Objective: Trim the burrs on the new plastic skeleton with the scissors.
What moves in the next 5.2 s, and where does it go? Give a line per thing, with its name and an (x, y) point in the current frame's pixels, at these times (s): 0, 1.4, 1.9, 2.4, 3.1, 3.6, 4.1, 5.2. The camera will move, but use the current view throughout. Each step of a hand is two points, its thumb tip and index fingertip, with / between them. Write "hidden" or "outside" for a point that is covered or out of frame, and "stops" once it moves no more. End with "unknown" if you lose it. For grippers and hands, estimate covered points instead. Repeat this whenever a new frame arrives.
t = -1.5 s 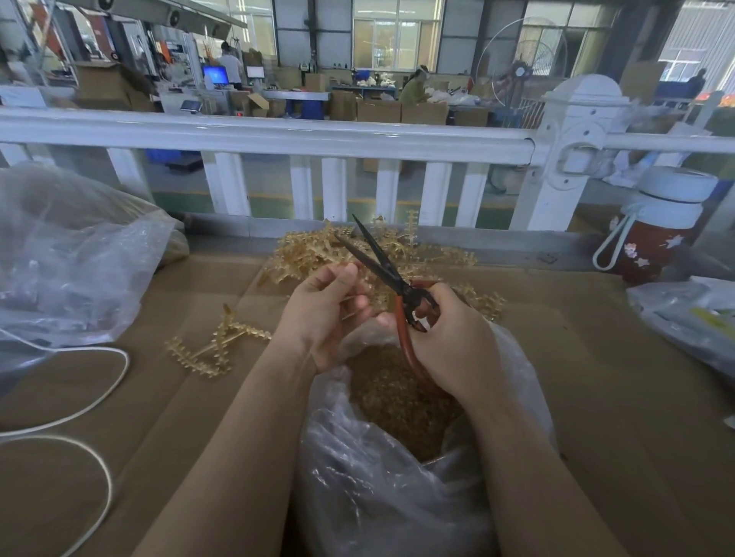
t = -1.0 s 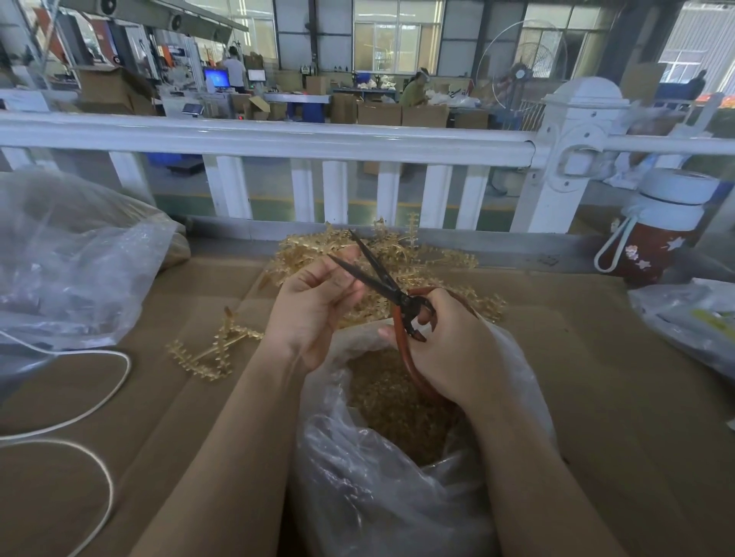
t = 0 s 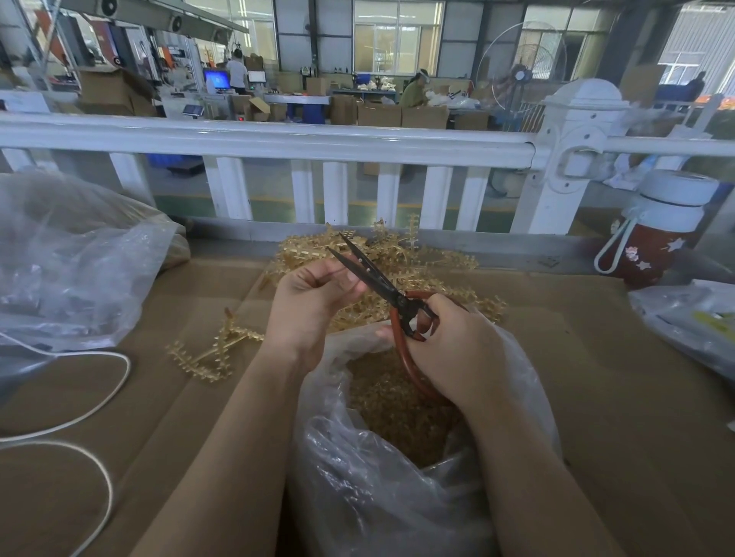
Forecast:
gold plastic branch skeleton: (355, 271) (349, 283) (350, 286) (350, 284) (350, 281) (386, 302) (386, 296) (357, 278)
left hand: (361, 279)/(367, 270) (352, 290)/(364, 289) (348, 288)/(362, 296) (349, 286)/(361, 295) (352, 285)/(358, 295) (392, 312)/(402, 305) (389, 290)/(387, 302) (359, 277)/(364, 290)
right hand: (378, 324)/(415, 324) (380, 326)/(412, 315) (377, 331)/(407, 315) (376, 333)/(407, 318) (379, 325)/(414, 325) (388, 319)/(391, 323) (391, 314)/(395, 316) (378, 327)/(424, 325)

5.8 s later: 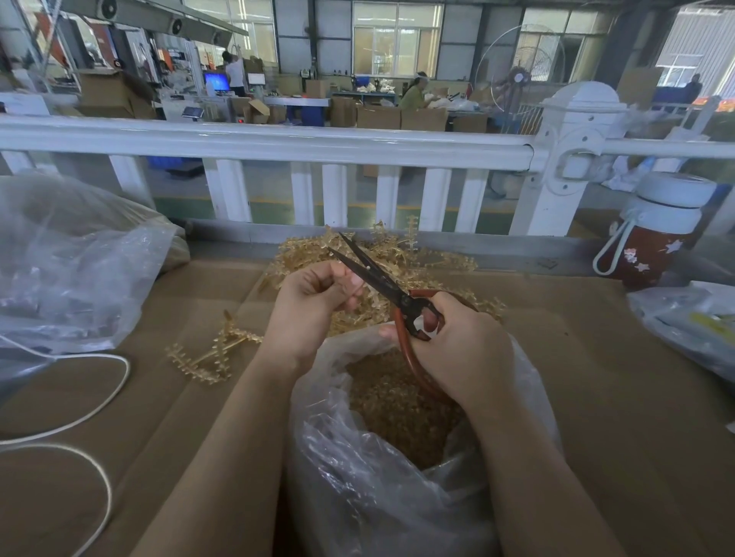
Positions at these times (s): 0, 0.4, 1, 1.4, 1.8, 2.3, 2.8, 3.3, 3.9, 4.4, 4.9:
red-handled scissors: (405, 302) (405, 301) (415, 292) (414, 291) (414, 289) (406, 305) (404, 304) (404, 306) (403, 307) (402, 307) (411, 301)
gold plastic branch skeleton: (356, 278) (351, 274) (374, 294) (387, 298) (378, 290) (361, 282) (357, 280) stops
left hand: (358, 277)/(359, 290) (349, 285)/(350, 286) (377, 305)/(368, 288) (385, 309)/(381, 294) (376, 284)/(374, 286) (364, 290)/(369, 290) (365, 286)/(369, 290) (362, 287)/(361, 293) (355, 284)/(358, 283) (352, 278)/(353, 280) (342, 277)/(346, 275)
right hand: (383, 324)/(421, 324) (384, 322)/(414, 314) (394, 308)/(414, 323) (395, 311)/(401, 326) (384, 315)/(413, 306) (374, 336)/(413, 318) (377, 332)/(413, 323) (376, 327)/(414, 325) (377, 333)/(416, 327) (379, 328)/(403, 317) (380, 328)/(410, 315)

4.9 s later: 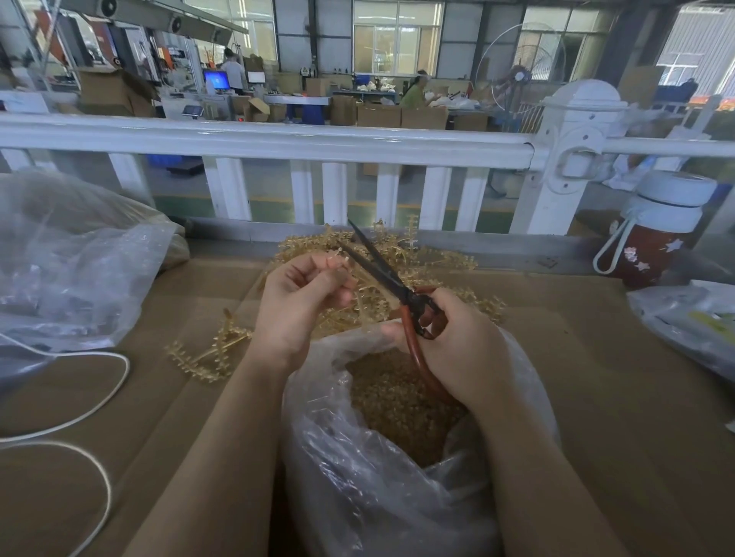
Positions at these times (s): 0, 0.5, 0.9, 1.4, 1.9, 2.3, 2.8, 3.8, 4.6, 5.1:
red-handled scissors: (411, 300) (406, 304) (407, 303) (403, 307) (403, 306) (403, 305) (404, 305) (403, 305) (431, 285) (426, 288)
gold plastic branch skeleton: (351, 278) (367, 289) (368, 292) (361, 290) (360, 288) (360, 288) (361, 288) (350, 290) (338, 289) (297, 286)
left hand: (342, 275)/(346, 274) (366, 284)/(373, 283) (369, 285)/(369, 284) (358, 279)/(366, 276) (353, 272)/(363, 272) (353, 271)/(362, 273) (355, 268)/(365, 268) (350, 267)/(358, 265) (316, 257)/(313, 260) (263, 251)/(270, 255)
right hand: (380, 326)/(410, 313) (378, 328)/(411, 312) (378, 326)/(407, 316) (375, 333)/(402, 314) (379, 333)/(399, 313) (379, 333)/(400, 314) (379, 332)/(407, 322) (379, 327)/(406, 319) (404, 302)/(408, 318) (404, 306)/(408, 313)

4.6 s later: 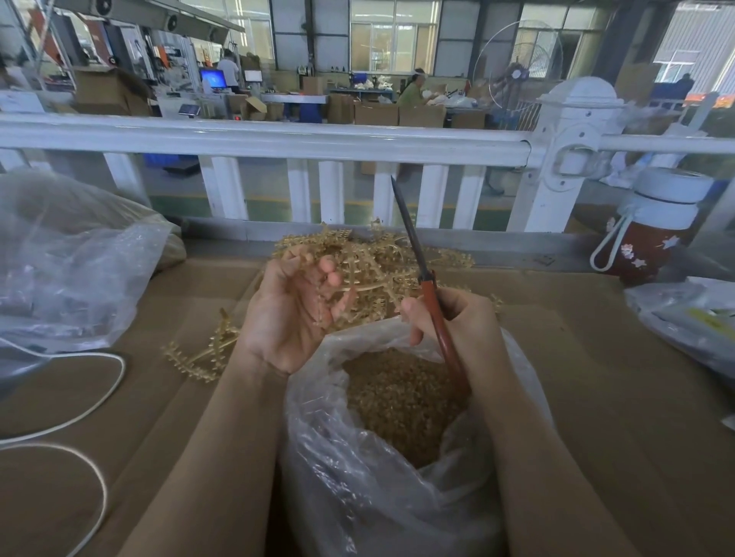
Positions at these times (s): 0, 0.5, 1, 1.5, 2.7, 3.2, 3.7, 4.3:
red-handled scissors: (427, 283) (423, 286) (420, 286) (412, 293) (421, 282) (418, 278) (426, 276) (434, 270)
gold plastic branch skeleton: (333, 287) (291, 284) (207, 325) (226, 334) stops
gold plastic branch skeleton: hidden hidden (350, 308) (356, 307) (378, 291) (373, 294) (366, 272) (377, 280)
left hand: (312, 255)/(309, 258) (258, 250)/(265, 254) (182, 310)/(170, 307) (343, 307)/(338, 311) (365, 280)/(361, 289) (367, 280)/(368, 290) (297, 250)/(305, 257) (336, 249)/(346, 270)

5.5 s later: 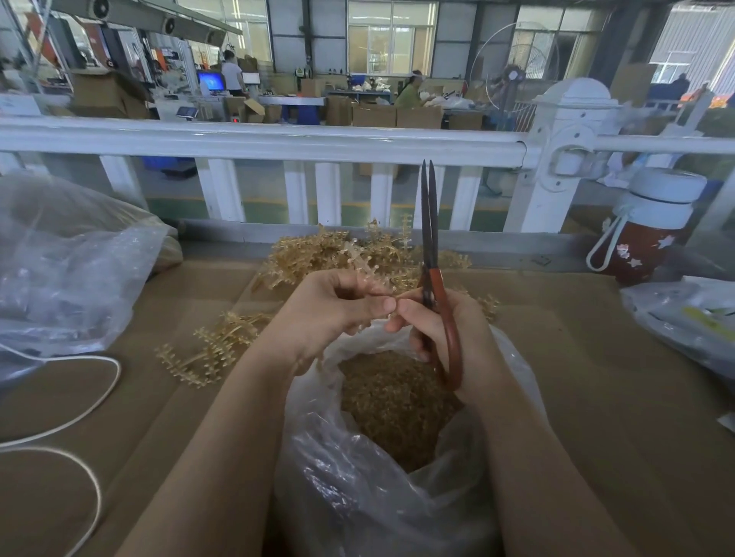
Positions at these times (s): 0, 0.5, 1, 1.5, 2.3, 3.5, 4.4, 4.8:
red-handled scissors: (432, 273) (424, 276) (407, 291) (393, 305) (391, 306) stops
gold plastic branch skeleton: (367, 299) (362, 303) (326, 294) (323, 295) (320, 296) (322, 298) (329, 302) (331, 301)
left hand: (400, 305)/(389, 302) (394, 307)/(381, 306) (354, 282)/(349, 279) (341, 281)/(344, 285) (340, 281)/(343, 282) (337, 288)/(343, 291) (345, 294)/(355, 291) (342, 295)/(351, 290)
right hand: (399, 304)/(395, 308) (394, 302)/(392, 307) (369, 319)/(401, 304) (361, 333)/(394, 309) stops

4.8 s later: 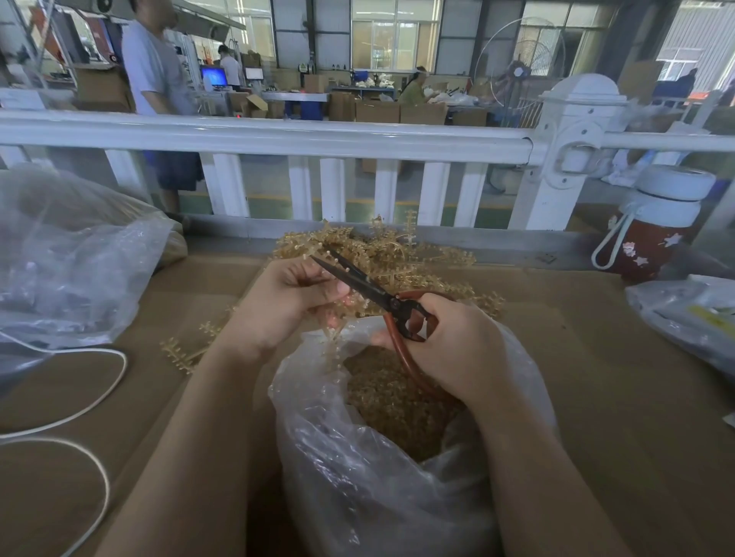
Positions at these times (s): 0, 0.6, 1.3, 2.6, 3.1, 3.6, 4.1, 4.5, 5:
gold plastic branch skeleton: (338, 296) (347, 305) stops
right hand: (372, 327)/(391, 307) (370, 332)/(393, 313) (370, 332)/(399, 310) (372, 331)/(399, 313) (371, 329)/(399, 316) (374, 327)/(401, 310) (372, 327)/(400, 316) (372, 330)/(396, 312) (370, 329)/(402, 317)

